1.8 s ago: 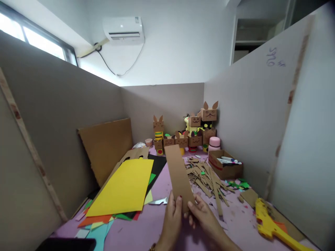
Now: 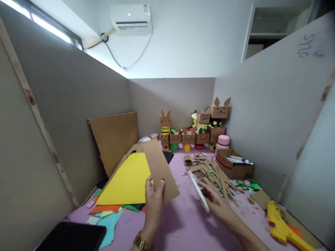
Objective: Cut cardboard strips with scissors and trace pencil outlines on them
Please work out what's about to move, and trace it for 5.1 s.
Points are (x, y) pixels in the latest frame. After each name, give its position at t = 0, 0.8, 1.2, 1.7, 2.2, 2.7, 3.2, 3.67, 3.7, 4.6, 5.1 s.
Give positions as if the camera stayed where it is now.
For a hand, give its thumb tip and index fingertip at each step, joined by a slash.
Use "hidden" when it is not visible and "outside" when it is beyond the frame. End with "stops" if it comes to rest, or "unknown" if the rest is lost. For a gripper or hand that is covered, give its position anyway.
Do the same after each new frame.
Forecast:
wide brown cardboard strip: (160, 171) (178, 177) (179, 174) (151, 164) (153, 165) (153, 165) (153, 164) (154, 165) (154, 165) (161, 167) (164, 172)
white-handled scissors: (197, 190) (198, 192) (204, 190) (189, 207) (188, 210) (189, 209) (189, 210) (188, 210) (188, 210) (189, 209) (191, 208)
left hand: (164, 178)/(158, 175) (182, 188)/(170, 179) (190, 193)/(180, 181) (163, 178)/(154, 170) (165, 179)/(155, 170) (165, 179)/(156, 171) (165, 179)/(156, 171) (166, 179)/(157, 171) (166, 179)/(157, 171) (171, 181)/(161, 171) (170, 179)/(163, 171)
right hand: (200, 195)/(196, 185) (191, 203)/(195, 186) (195, 200)/(200, 183) (184, 221)/(181, 210) (185, 223)/(181, 213) (185, 222)/(182, 214) (185, 222)/(182, 214) (184, 224)/(180, 216) (184, 224)/(180, 216) (183, 224)/(181, 215) (186, 218)/(181, 210)

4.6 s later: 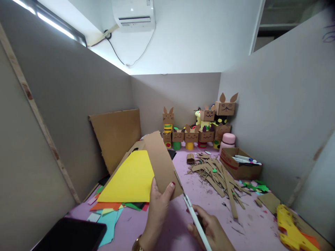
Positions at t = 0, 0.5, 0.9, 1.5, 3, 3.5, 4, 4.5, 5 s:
wide brown cardboard strip: (162, 166) (165, 171) (166, 171) (170, 176) (170, 186) (174, 193) (174, 193) (174, 194) (177, 199)
left hand: (172, 181)/(162, 170) (172, 179)/(164, 169) (172, 180)/(165, 171) (176, 182)/(171, 174) (171, 179)/(170, 178) stops
right hand: (185, 227)/(183, 216) (189, 221)/(183, 212) (188, 223)/(184, 216) (188, 223)/(186, 210) (186, 228)/(185, 217) (189, 230)/(184, 197) (190, 230)/(181, 207) (190, 232)/(183, 212) (189, 236)/(182, 212)

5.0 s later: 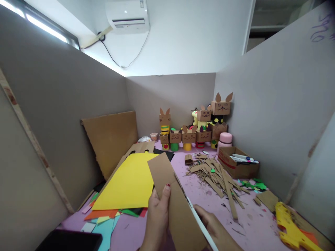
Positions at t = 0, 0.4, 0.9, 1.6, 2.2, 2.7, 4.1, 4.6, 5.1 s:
wide brown cardboard strip: (175, 204) (175, 203) (176, 205) (179, 208) (180, 210) (181, 210) (184, 213) (182, 212) (182, 211)
left hand: (169, 184)/(168, 181) (170, 184)/(169, 180) (171, 185)/(172, 184) (168, 184)/(170, 185) (172, 186)/(171, 181) stops
right hand: (189, 244)/(181, 217) (188, 244)/(180, 217) (188, 242)/(182, 218) (188, 242)/(181, 219) (189, 237)/(181, 217) (187, 238)/(181, 215) (187, 235)/(182, 213) (187, 237)/(181, 212) (187, 240)/(182, 213)

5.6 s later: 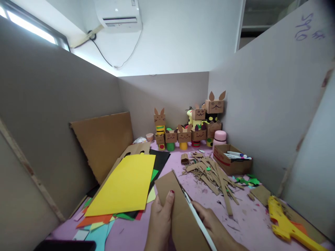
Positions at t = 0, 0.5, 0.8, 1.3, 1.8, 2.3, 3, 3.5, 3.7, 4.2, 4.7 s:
wide brown cardboard strip: (181, 213) (179, 213) (181, 214) (181, 213) (181, 215) (181, 214) (174, 234) (177, 202) (167, 197) (178, 175) (181, 173)
white-handled scissors: (194, 211) (193, 213) (195, 211) (194, 211) (205, 197) (202, 201) (206, 203) stops
left hand: (174, 191)/(170, 186) (173, 190)/(171, 188) (176, 191)/(174, 189) (176, 191)/(174, 187) (173, 191)/(171, 184) (170, 191)/(168, 183) (144, 182)/(152, 178) (177, 194)/(186, 193) (167, 189)/(176, 187) (188, 211)/(193, 212) (188, 208)/(192, 207)
right hand: (186, 233)/(180, 216) (183, 234)/(179, 212) (185, 229)/(180, 205) (184, 230)/(181, 211) (198, 197)/(199, 186) (211, 210)/(203, 195) (187, 236)/(188, 244) (189, 212)/(182, 220) (189, 212)/(185, 229) (190, 207)/(188, 215) (189, 203)/(188, 211)

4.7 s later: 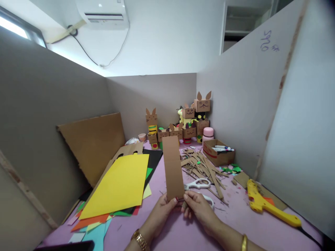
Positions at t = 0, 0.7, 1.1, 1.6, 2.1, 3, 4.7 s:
wide brown cardboard strip: (173, 168) (182, 180) (202, 194) (209, 186) (185, 192) (175, 171) (146, 199)
left hand: (181, 197)/(184, 197) (183, 203)/(186, 206) (184, 204)/(185, 198) (180, 199)/(180, 189) (183, 199)/(182, 206) (176, 198)/(175, 189) (164, 197)/(161, 182)
right hand: (182, 193)/(181, 201) (192, 182)/(188, 191) (201, 174)/(204, 190) (189, 184)/(189, 195) (180, 194)/(174, 198) (183, 197)/(178, 198) (187, 201)/(179, 196)

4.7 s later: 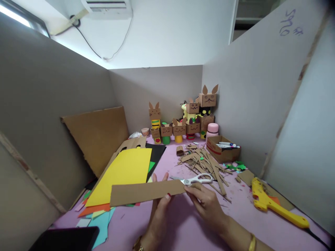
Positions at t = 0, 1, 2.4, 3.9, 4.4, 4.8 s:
wide brown cardboard strip: (148, 192) (160, 185) (176, 179) (182, 204) (178, 212) (180, 207)
left hand: (165, 190)/(163, 176) (171, 187)/(171, 181) (145, 178)/(147, 178) (175, 192)/(180, 197) (181, 205)/(176, 207) (181, 199)/(178, 202)
right hand: (189, 195)/(181, 190) (188, 188)/(188, 182) (201, 173)/(200, 170) (190, 185)/(189, 191) (197, 176)/(195, 178) (188, 189)/(186, 193)

